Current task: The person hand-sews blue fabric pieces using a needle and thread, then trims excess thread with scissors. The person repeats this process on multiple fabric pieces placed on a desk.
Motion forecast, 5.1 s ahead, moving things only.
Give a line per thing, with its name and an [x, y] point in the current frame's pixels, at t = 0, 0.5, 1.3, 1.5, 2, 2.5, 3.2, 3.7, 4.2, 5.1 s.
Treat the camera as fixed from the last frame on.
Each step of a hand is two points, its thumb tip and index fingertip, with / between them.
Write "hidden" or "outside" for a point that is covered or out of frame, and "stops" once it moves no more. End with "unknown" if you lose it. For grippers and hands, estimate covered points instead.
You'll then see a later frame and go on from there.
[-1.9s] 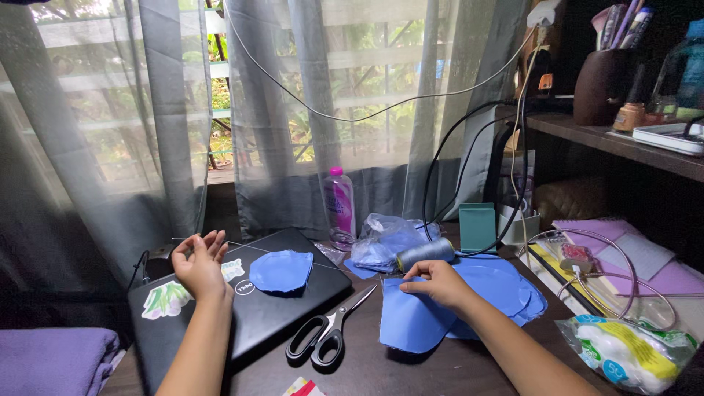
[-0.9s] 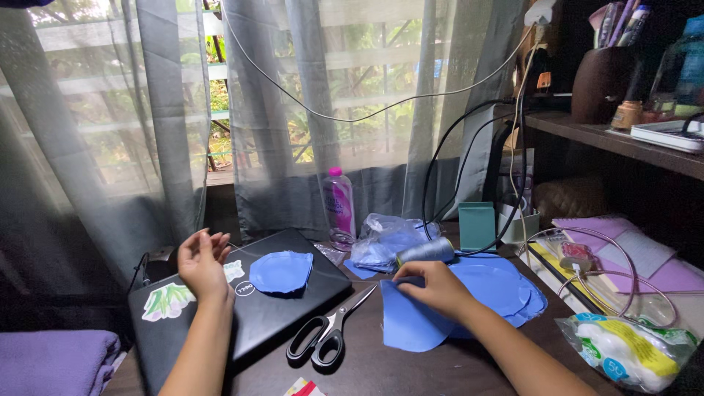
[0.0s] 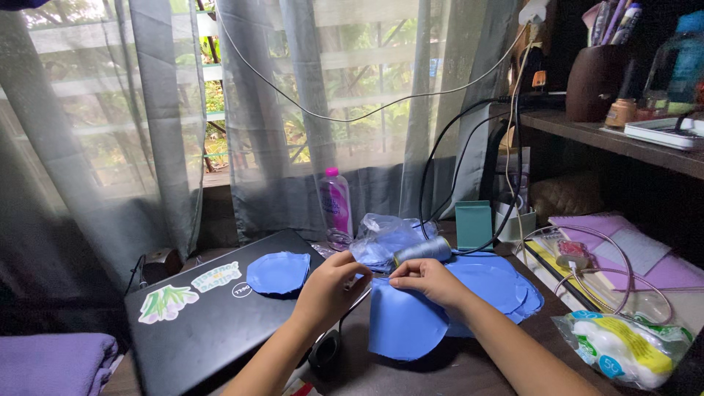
sewing needle with thread: [371, 274] [375, 277] [380, 276] [381, 277] [384, 273] [376, 272] [364, 268] [253, 237] [223, 246] [216, 242]
left hand: [369, 281]/[368, 275] [371, 283]/[369, 279] [375, 287]/[373, 283] [376, 288]/[374, 283] [380, 283]/[380, 273] [372, 270]/[371, 264] [356, 263]/[361, 264] [251, 236]/[260, 236] [220, 245]/[224, 244] [219, 242]/[221, 243]

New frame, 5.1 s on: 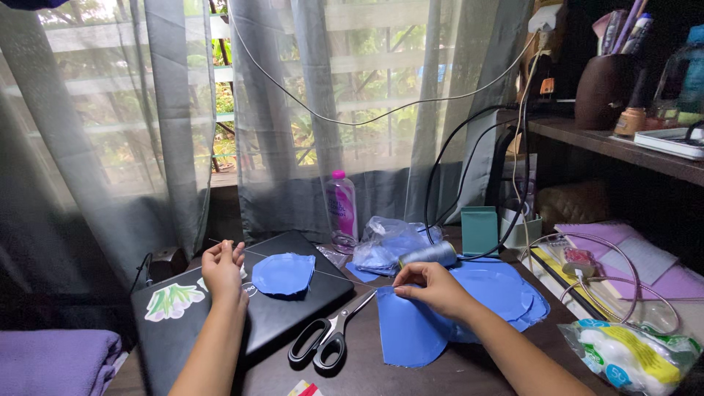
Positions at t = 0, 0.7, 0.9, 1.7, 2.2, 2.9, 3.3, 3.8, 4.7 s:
sewing needle with thread: [222, 242] [342, 254] [376, 282] [379, 289] [380, 290] [380, 287] stops
left hand: [225, 242]/[227, 243] [344, 264]/[354, 264] [367, 280]/[376, 283] [384, 293]/[376, 301] [382, 295]/[375, 301] [382, 290]/[374, 305] [382, 290]/[374, 305] [379, 287]/[376, 302] [378, 285]/[377, 299]
right hand: [397, 292]/[397, 289] [393, 289]/[393, 285] [390, 291]/[389, 284] [390, 294]/[388, 287] [391, 299]/[388, 285] [392, 295]/[388, 281] [393, 296]/[389, 281] [392, 295]/[388, 279] [391, 292]/[387, 274]

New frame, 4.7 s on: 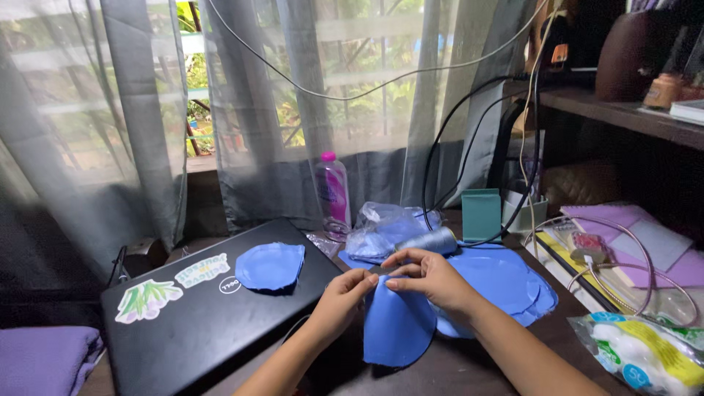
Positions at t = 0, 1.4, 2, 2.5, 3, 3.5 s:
folded blue fabric piece: [397, 324] [397, 321] [395, 323] [403, 325] [412, 322] [414, 316]
sewing needle with thread: [376, 275] [382, 278] [368, 266] [262, 220] [178, 224] [163, 235]
left hand: [374, 278]/[373, 293] [382, 286]/[377, 277] [370, 264]/[369, 263] [263, 215]/[265, 213] [189, 224]/[186, 223] [177, 232]/[172, 233]
right hand: [388, 286]/[384, 267] [385, 280]/[380, 287] [387, 291]/[389, 291] [389, 293]/[391, 293] [397, 294]/[397, 287] [402, 287]/[404, 283]

